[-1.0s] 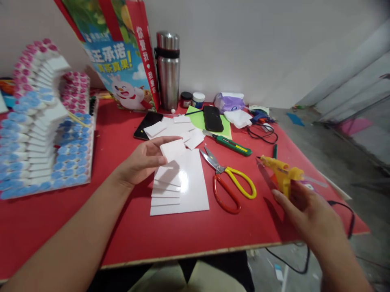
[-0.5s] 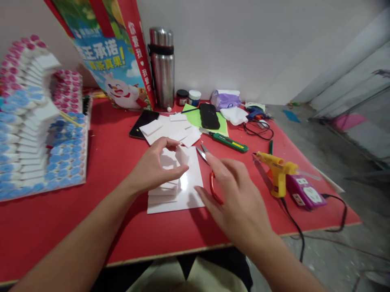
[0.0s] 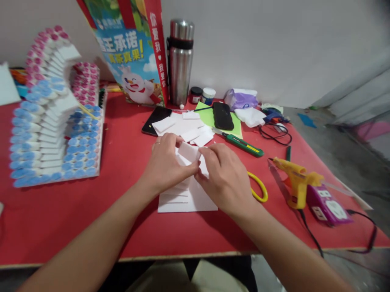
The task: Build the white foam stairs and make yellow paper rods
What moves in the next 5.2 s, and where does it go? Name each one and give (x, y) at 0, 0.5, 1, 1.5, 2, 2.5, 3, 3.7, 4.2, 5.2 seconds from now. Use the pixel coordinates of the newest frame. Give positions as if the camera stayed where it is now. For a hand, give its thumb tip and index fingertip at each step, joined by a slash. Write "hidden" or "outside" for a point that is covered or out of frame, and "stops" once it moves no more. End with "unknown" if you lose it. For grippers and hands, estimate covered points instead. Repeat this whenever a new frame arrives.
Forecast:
small white foam rectangle: (190, 152) (188, 165) (181, 168) (181, 169) stops
left hand: (195, 160)/(184, 145) (164, 136)/(164, 141) (168, 152)/(162, 169) (172, 157)/(163, 171) (174, 158)/(162, 171) (174, 158)/(162, 171) (174, 159)/(161, 171) (176, 167)/(164, 173) (177, 166)/(162, 172) (175, 158)/(164, 170)
right hand: (201, 163)/(198, 154) (202, 170)/(204, 159) (191, 177)/(193, 166) (189, 179)/(192, 167) (189, 179)/(192, 168) (189, 180)/(192, 168) (187, 181)/(192, 168) (199, 166)/(202, 166) (188, 171)/(200, 179) (187, 174)/(199, 181)

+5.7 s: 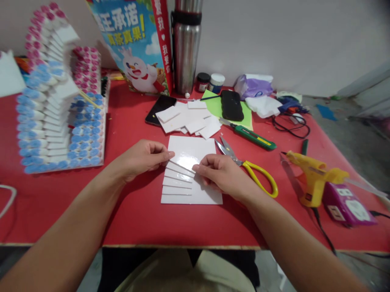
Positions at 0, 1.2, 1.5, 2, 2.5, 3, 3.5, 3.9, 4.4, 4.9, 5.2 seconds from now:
small white foam rectangle: hidden hidden hidden hidden hidden (197, 125) (197, 126) (219, 146) (222, 148) (226, 163) (225, 160)
left hand: (180, 157)/(166, 163) (178, 156)/(165, 165) (178, 156)/(165, 165) (180, 163)/(169, 164) (182, 158)/(167, 163) (185, 125)/(183, 123) (194, 131)/(192, 124) (205, 149)/(215, 139) (208, 154)/(209, 136) (224, 177)/(228, 157) (221, 174)/(224, 151)
right hand: (192, 165)/(203, 174) (192, 165)/(203, 174) (191, 164)/(203, 174) (190, 166)/(201, 173) (193, 167)/(205, 174) (234, 156)/(243, 172) (234, 154)/(239, 170) (240, 151)/(230, 149) (233, 158)/(228, 160) (233, 166)/(228, 174) (233, 165)/(222, 170)

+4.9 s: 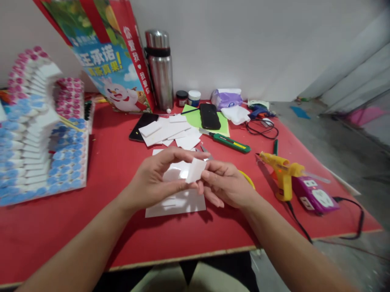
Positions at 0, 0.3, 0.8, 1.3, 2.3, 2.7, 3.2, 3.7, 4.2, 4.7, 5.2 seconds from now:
yellow hot glue gun: (283, 170) (283, 170) (283, 170) (283, 170) (284, 169) (270, 142) (209, 142) (204, 145) (204, 145) (216, 136) (207, 142)
small white foam rectangle: (196, 170) (195, 167) (195, 169) (150, 131) (166, 146) (162, 142) (175, 152) (184, 155) (185, 155) (148, 130) (158, 132)
left hand: (194, 183)/(195, 165) (193, 180)/(192, 160) (189, 174)/(197, 158) (158, 139)/(157, 130) (161, 147)/(170, 131) (166, 153)/(164, 130) (183, 174)/(178, 136) (189, 180)/(188, 140) (187, 174)/(187, 136) (137, 124)/(158, 126) (152, 126)/(165, 130)
right hand: (202, 172)/(202, 180) (202, 171)/(197, 177) (202, 166)/(204, 174) (292, 198)/(297, 191) (269, 170)/(278, 182) (243, 144)/(249, 144) (193, 145)/(196, 147) (187, 155)/(194, 152) (189, 151)/(193, 150) (207, 131)/(204, 146) (197, 142)/(196, 156)

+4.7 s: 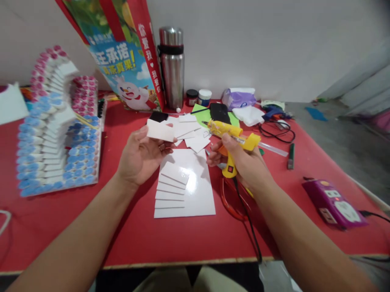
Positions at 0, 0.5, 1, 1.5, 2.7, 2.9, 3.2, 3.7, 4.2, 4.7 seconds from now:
yellow hot glue gun: (231, 139) (221, 145) (221, 117) (209, 144) (204, 148) (204, 146) (204, 147) (204, 146) (207, 144) (209, 144)
small white foam rectangle: (160, 131) (170, 133) (167, 113) (164, 129) (171, 133) stops
left hand: (149, 123)/(170, 126) (163, 126)/(175, 130) (156, 106)/(174, 113) (154, 127)/(173, 126) (164, 130)/(178, 130) (163, 130)/(177, 132) (165, 130)/(180, 128) (162, 131)/(179, 126) (159, 131)/(174, 135) (160, 132)/(177, 125)
right hand: (223, 133)/(217, 148) (211, 144)/(208, 158) (205, 119)/(207, 137) (196, 143)/(196, 163) (193, 145)/(197, 170) (193, 146)/(198, 171) (192, 146)/(197, 170) (193, 145)/(199, 170) (195, 142)/(203, 166) (196, 141)/(204, 164)

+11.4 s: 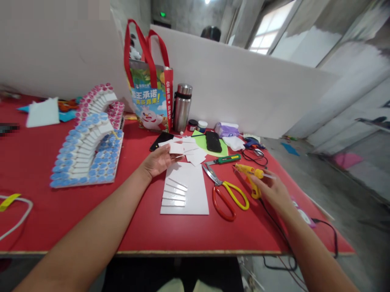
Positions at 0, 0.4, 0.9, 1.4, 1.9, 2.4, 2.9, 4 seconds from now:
small white foam rectangle: (177, 148) (182, 147) (182, 152) (195, 160) (185, 174) (183, 175) stops
left hand: (171, 145)/(180, 143) (183, 148)/(181, 140) (187, 155)/(179, 137) (173, 144)/(174, 143) (171, 161)/(168, 168) (180, 161)/(170, 173) (181, 163)/(171, 174) (181, 166)/(170, 175)
right hand: (253, 178)/(257, 171) (207, 168)/(210, 149) (190, 159)/(188, 151) (194, 163)/(198, 157) (194, 180)/(198, 173) (192, 183)/(195, 177) stops

